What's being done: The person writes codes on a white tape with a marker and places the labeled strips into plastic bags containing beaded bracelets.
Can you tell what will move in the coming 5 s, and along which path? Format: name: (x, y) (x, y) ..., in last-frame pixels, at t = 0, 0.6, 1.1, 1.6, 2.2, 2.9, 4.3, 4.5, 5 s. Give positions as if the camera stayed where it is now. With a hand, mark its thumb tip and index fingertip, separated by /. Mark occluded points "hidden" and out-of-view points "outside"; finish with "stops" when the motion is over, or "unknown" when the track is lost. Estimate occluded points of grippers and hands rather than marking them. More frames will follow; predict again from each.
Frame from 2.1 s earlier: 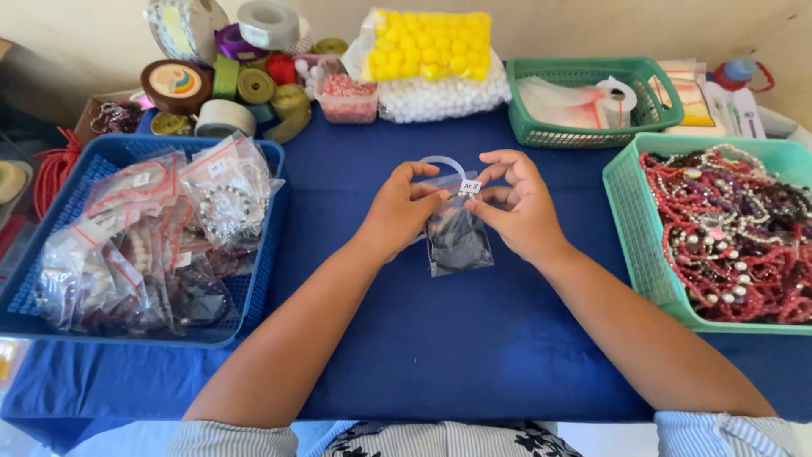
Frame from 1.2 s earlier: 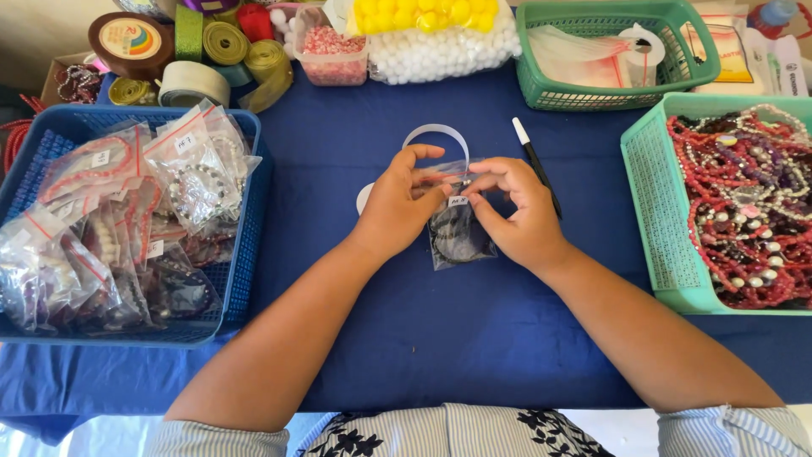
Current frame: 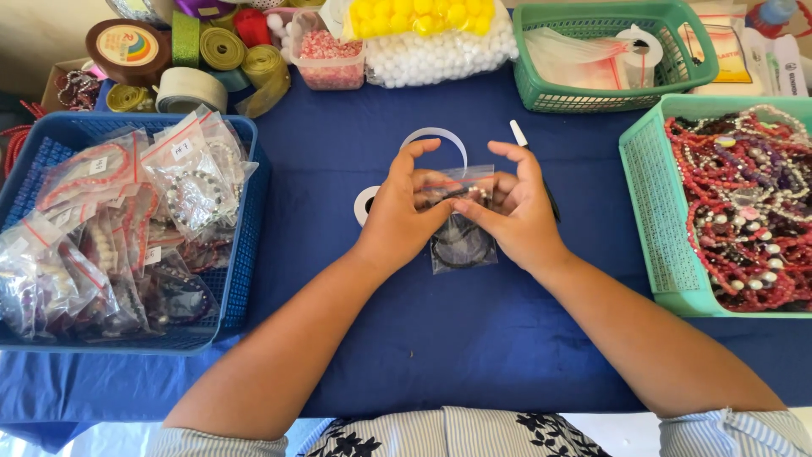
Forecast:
clear zip bag with black bracelets: (462, 222) (460, 218) (460, 215) (460, 217) (459, 210) (458, 214) (429, 172) (359, 155) (189, 179)
small white code label: (455, 201) (456, 200) (458, 198) (459, 202) (459, 195) (459, 200) (431, 156) (356, 130) hidden
left hand: (454, 204)/(435, 146) (452, 203)/(423, 135) (452, 206)/(419, 131) (451, 202)/(418, 133) (454, 207)/(420, 130) (449, 201)/(419, 131) (408, 172)/(390, 137) (347, 166)/(300, 107) (137, 148)/(66, 114)
right hand: (461, 206)/(490, 148) (467, 201)/(492, 146) (464, 207)/(491, 146) (470, 198)/(492, 148) (469, 202)/(490, 146) (470, 198)/(491, 147) (466, 179)/(461, 161) (406, 153)/(393, 132) (242, 145)/(224, 130)

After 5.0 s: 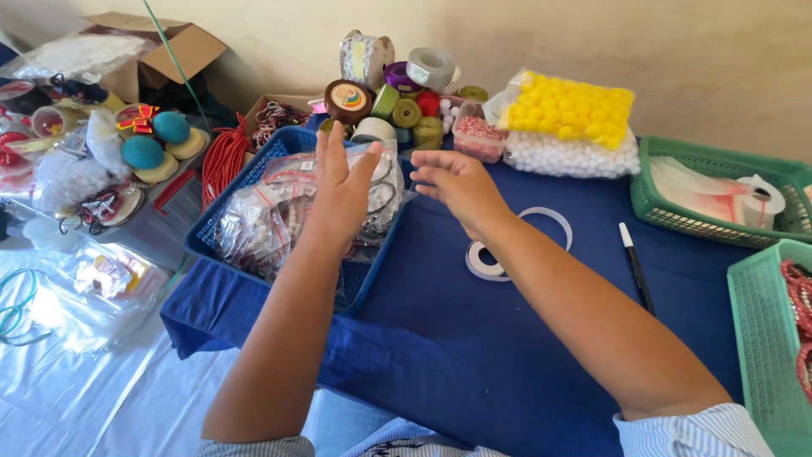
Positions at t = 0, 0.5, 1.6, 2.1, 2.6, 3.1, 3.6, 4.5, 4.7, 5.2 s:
black marker with white cap: (637, 269) (637, 269) (636, 238) (611, 248) (604, 238) (642, 225) (628, 222) (595, 237) (595, 236) (582, 238)
left hand: (375, 151)/(337, 122) (515, 204)/(476, 146) (575, 257)/(587, 226) (578, 246)/(580, 236) (577, 241)/(581, 237) (575, 240)/(570, 235) (566, 232)/(567, 222) (557, 227)/(562, 222) (559, 225)/(562, 221) (507, 293)/(510, 236)
right hand: (425, 169)/(414, 157) (526, 204)/(517, 184) (627, 247)/(635, 244) (588, 252)/(598, 244) (592, 245)/(597, 230) (669, 229)/(681, 219) (649, 223)/(653, 219) (602, 246)/(594, 249) (605, 240)/(600, 248) (598, 250)/(598, 240)

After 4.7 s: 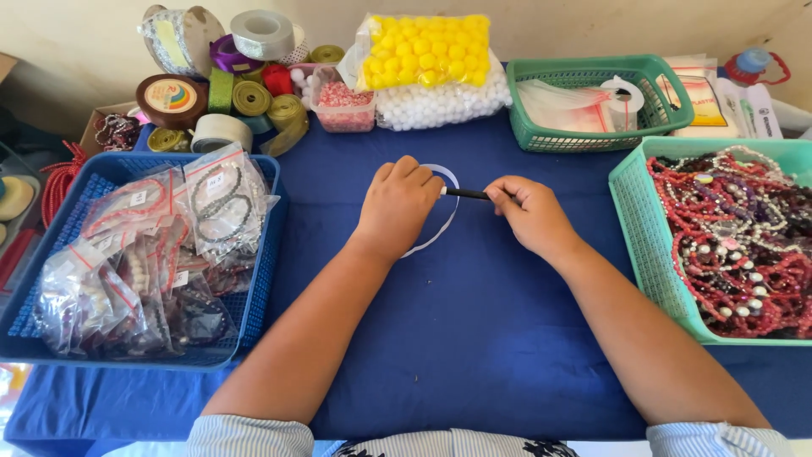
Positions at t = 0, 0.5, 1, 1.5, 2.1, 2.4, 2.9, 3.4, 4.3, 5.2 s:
black marker with white cap: (475, 194) (464, 200) (450, 244) (414, 188) (405, 164) (422, 151) (423, 131) (423, 132) (417, 137) (417, 137)
left hand: (436, 193)/(438, 188) (405, 280)/(394, 217) (398, 239)/(399, 215) (373, 195)/(362, 167) (364, 164)/(361, 142) (376, 151)/(374, 131) (395, 138)/(401, 136) (402, 142)/(402, 135) (547, 108)/(551, 100) (549, 100)/(551, 101)
right hand: (490, 192)/(489, 200) (484, 206)/(481, 196) (464, 245)/(447, 224) (428, 182)/(424, 179) (423, 166)/(412, 150) (441, 152)/(445, 138) (437, 136)/(436, 127) (441, 140)/(433, 128) (592, 101)/(590, 100) (609, 105)/(604, 107)

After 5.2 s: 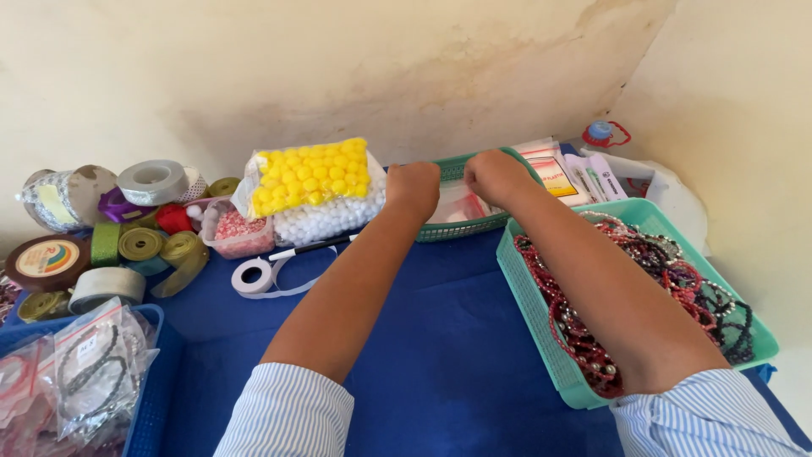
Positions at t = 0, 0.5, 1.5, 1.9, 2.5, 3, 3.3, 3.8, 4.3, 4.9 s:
empty clear zip bag: (457, 203) (416, 195) (339, 314) (345, 329) (326, 316) (327, 310) (325, 311) (328, 319) (349, 337) (339, 336)
left hand: (426, 187)/(429, 187) (382, 175)/(387, 174) (316, 317)/(312, 301) (328, 322)/(322, 316) (331, 318)/(330, 317) (331, 321)/(331, 319) (327, 320)/(321, 324) (323, 324)/(314, 325) (327, 329)/(318, 327) (322, 313)/(319, 312)
right hand: (477, 185)/(473, 187) (438, 176)/(434, 171) (354, 297)/(354, 288) (349, 302)/(344, 284) (342, 312)/(351, 281) (344, 306)/(354, 280) (340, 314)/(343, 283) (338, 320)/(332, 285) (338, 315)/(332, 299) (335, 327)/(336, 291)

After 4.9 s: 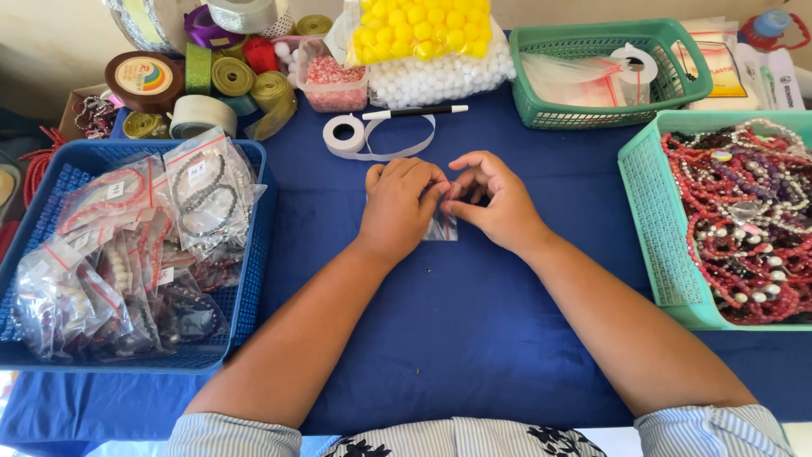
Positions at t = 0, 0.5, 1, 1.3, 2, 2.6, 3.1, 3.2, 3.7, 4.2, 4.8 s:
empty clear zip bag: (438, 221) (436, 206) (442, 207) (445, 209) (434, 193) (443, 204) (421, 201) stops
dark purple beaded bracelet: hidden hidden hidden hidden hidden hidden hidden hidden hidden (744, 149) (753, 136)
left hand: (444, 188)/(441, 186) (435, 178)/(429, 179) (464, 210)/(449, 179) (466, 243)/(451, 180) (450, 207)/(439, 177) (468, 220)/(462, 175) (529, 221)/(528, 202) (554, 209)/(557, 192) (728, 174)/(729, 161) (719, 163)/(703, 153) (727, 147)/(731, 131)
right hand: (446, 208)/(454, 170) (435, 230)/(442, 170) (457, 188)/(458, 180) (462, 186)/(460, 180) (448, 204)/(452, 199) (471, 188)/(479, 188) (533, 216)/(543, 207) (572, 207)/(579, 195) (772, 164)/(779, 156) (751, 170)/(760, 167) (778, 153)/(778, 147)

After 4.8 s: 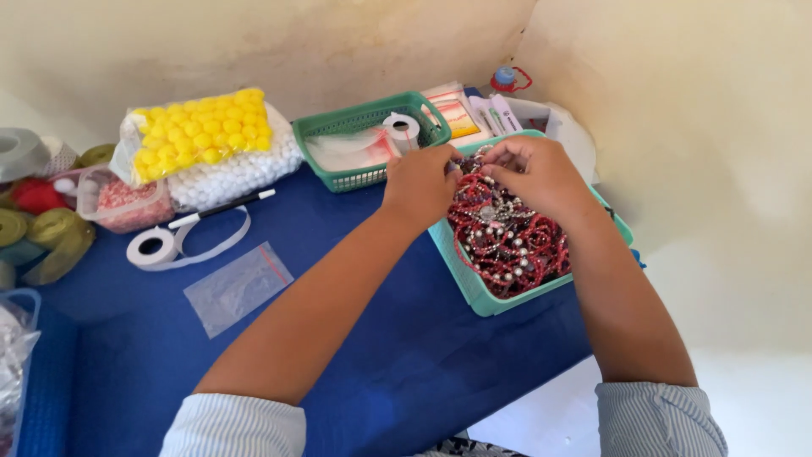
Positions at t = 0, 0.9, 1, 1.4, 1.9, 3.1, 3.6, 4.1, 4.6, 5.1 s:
empty clear zip bag: (239, 289) (239, 289) (239, 289) (239, 289) (239, 289) (239, 289) (239, 289) (239, 289) (241, 267) (239, 262)
dark purple beaded bracelet: (469, 163) (246, 267) (244, 269) (245, 271) (256, 281) (255, 282) (258, 268) (279, 251) (286, 241) (272, 215)
left hand: (458, 174)/(457, 162) (230, 253)/(239, 243) (220, 258)/(229, 247) (220, 271)/(220, 252) (240, 276)/(233, 248) (241, 267)/(242, 256) (237, 272)/(235, 249) (250, 282)/(217, 233) (266, 283)/(227, 234) (251, 272)/(231, 238)
right hand: (487, 171)/(487, 167) (265, 265)/(255, 257) (264, 261)/(261, 254) (265, 261)/(265, 250) (259, 267)/(259, 256) (261, 264)/(256, 253) (269, 249)/(264, 236) (278, 233)/(272, 224) (288, 221)/(288, 214) (288, 213)/(285, 201)

